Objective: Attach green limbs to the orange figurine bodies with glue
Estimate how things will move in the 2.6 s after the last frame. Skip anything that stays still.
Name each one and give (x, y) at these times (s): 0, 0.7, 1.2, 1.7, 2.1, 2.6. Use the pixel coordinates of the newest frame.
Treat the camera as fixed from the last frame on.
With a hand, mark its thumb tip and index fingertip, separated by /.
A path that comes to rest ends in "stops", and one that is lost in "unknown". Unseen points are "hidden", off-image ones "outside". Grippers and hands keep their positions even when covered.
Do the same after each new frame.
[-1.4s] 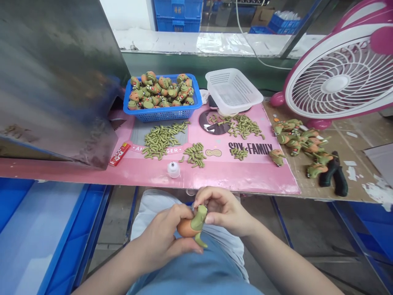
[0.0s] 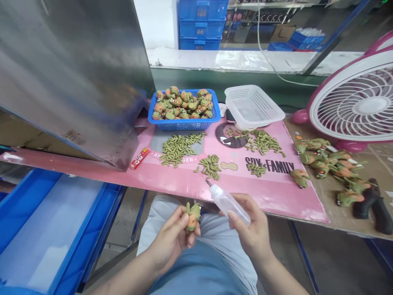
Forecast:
orange and green figurine: (193, 218) (204, 229) stops
clear plastic glue bottle: (229, 205) (274, 273) (267, 270) (265, 270) stops
left hand: (192, 213)/(189, 222) (200, 215)/(199, 234) stops
right hand: (227, 207)/(227, 198) outside/(261, 243) (269, 290)/(254, 245) (265, 281)/(253, 242) (265, 279)/(254, 243) (266, 279)/(256, 246)

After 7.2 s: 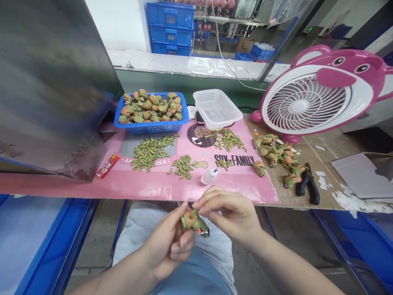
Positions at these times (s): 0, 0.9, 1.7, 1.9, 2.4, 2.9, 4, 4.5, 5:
orange and green figurine: (195, 222) (197, 223) (197, 224) (196, 226) (197, 226) (186, 213) (250, 164) stops
left hand: (186, 204)/(196, 224) (186, 204)/(191, 225) (189, 202)/(197, 220) (190, 204)/(197, 223) (194, 201)/(195, 222) (178, 198)/(188, 217) unknown
right hand: (203, 209)/(198, 217) (200, 209)/(196, 219) (194, 212)/(193, 216) (193, 215)/(193, 223) (195, 214)/(191, 223) (200, 209)/(195, 199) (253, 174)/(253, 172) (203, 179)/(210, 166) (202, 179)/(205, 171)

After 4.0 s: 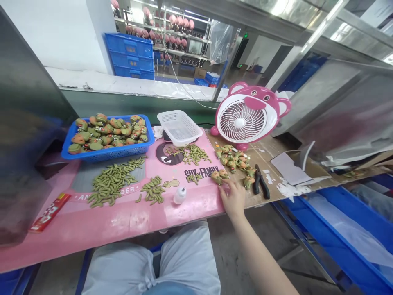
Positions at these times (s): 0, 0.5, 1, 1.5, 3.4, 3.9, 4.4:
orange and green figurine: hidden hidden hidden hidden (138, 277) (139, 272) (145, 270)
clear plastic glue bottle: (180, 195) (180, 198) (180, 198) (180, 198) hidden (196, 288) hidden
right hand: (220, 186)/(220, 184) (176, 202)/(181, 187) (176, 201)/(178, 192) (175, 199)/(177, 193) unknown

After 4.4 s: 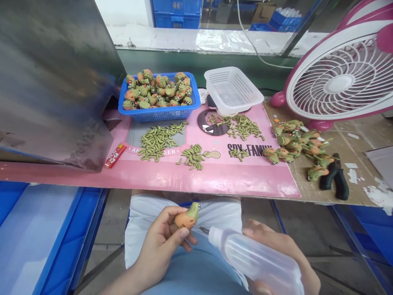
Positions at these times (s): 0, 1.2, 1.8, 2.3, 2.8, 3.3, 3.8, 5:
orange and green figurine: (187, 217) (187, 217) (187, 217) (186, 217) (164, 193) (157, 204) (159, 224) (178, 231)
clear plastic glue bottle: hidden (243, 251) (244, 250) (240, 248) (229, 188) (230, 168) stops
left hand: (188, 225)/(187, 213) (190, 225)/(186, 214) (190, 226)/(186, 214) (192, 226)/(187, 214) (171, 196)/(165, 191) (162, 205)/(158, 199) (161, 231)/(162, 218) (183, 234)/(184, 228)

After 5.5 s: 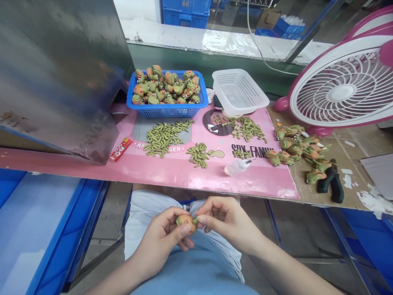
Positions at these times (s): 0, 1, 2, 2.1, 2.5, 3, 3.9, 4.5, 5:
orange and green figurine: (186, 223) (194, 217) (194, 218) (194, 218) (194, 216) (191, 213) (191, 205) (181, 219) (181, 219)
clear plastic glue bottle: (236, 166) (236, 166) (236, 166) (236, 166) (236, 166) (236, 166) (236, 164) (273, 243) (250, 265)
small green limb: (196, 221) (202, 230) (202, 233) (202, 233) (201, 231) (200, 223) (198, 196) (192, 210) (191, 209)
left hand: (193, 221)/(191, 221) (190, 227)/(199, 211) (200, 236)/(204, 215) (200, 236)/(204, 215) (199, 235)/(204, 214) (197, 222)/(193, 208) (194, 209)/(189, 194) (176, 219)/(182, 203) (181, 226)/(181, 206)
right hand: (194, 219)/(197, 220) (200, 223)/(195, 201) (201, 223)/(196, 202) (201, 223)/(196, 202) (201, 222)/(196, 201) (199, 218)/(194, 198) (227, 169)/(235, 165) (272, 261)/(252, 212) (253, 291)/(235, 230)

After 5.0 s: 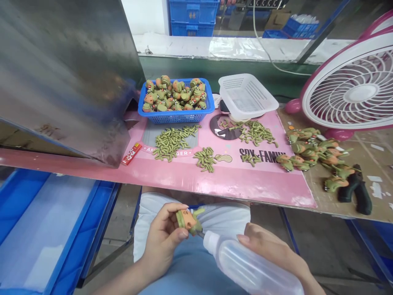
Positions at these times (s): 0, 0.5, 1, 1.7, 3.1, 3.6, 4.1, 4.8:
orange and green figurine: (189, 221) (188, 221) (187, 220) (188, 221) hidden hidden (192, 199) (203, 216)
clear plastic glue bottle: hidden (249, 261) (245, 258) (247, 256) (242, 185) (243, 167) stops
small green limb: (198, 212) (198, 212) (197, 212) (197, 211) hidden hidden (199, 191) hidden
right hand: outside/(241, 235) (252, 286)/(243, 231) (253, 285)/(237, 234) (253, 279)/(242, 232) (233, 193)/(237, 184) (242, 173)/(251, 160) (257, 162)/(258, 165) (220, 209)/(220, 214)

